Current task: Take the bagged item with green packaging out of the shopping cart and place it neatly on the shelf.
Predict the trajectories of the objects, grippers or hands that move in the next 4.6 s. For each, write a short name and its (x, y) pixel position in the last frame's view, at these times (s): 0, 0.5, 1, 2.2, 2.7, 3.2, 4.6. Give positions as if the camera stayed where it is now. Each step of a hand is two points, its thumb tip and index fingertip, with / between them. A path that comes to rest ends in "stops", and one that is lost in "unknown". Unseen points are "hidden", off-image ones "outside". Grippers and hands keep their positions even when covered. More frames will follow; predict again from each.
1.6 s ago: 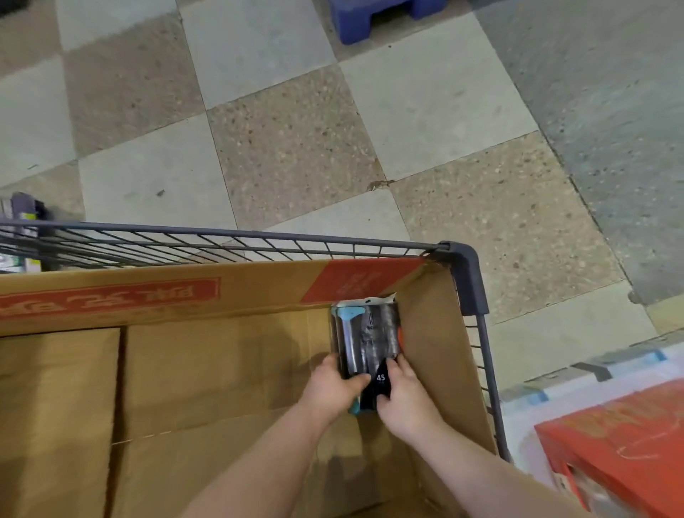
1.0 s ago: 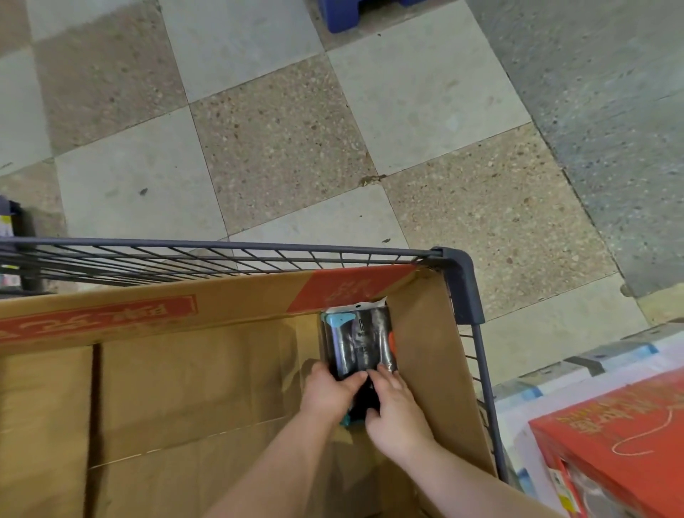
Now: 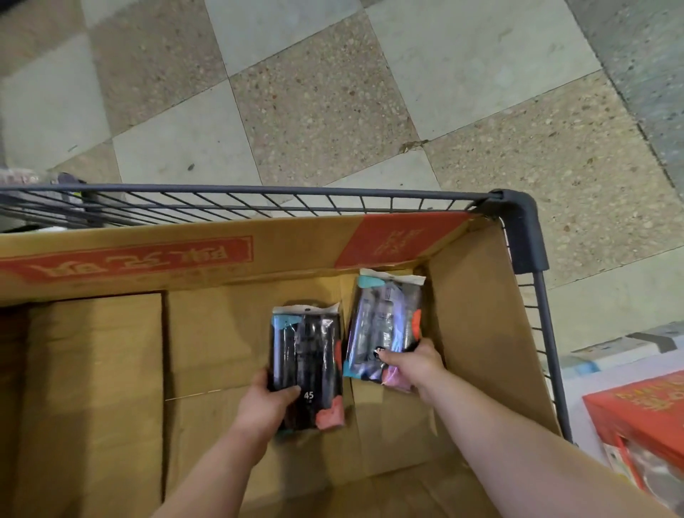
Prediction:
black garbage bag pack with teal and red corners: (307, 367) (267, 395) outside hidden hidden hidden hidden
black garbage bag pack with teal and red corners: (385, 329) (383, 373) outside hidden hidden hidden hidden
left hand: (297, 393)/(285, 373) (248, 413)/(239, 391) outside unknown
right hand: (378, 354)/(401, 346) (399, 413)/(410, 394) unknown

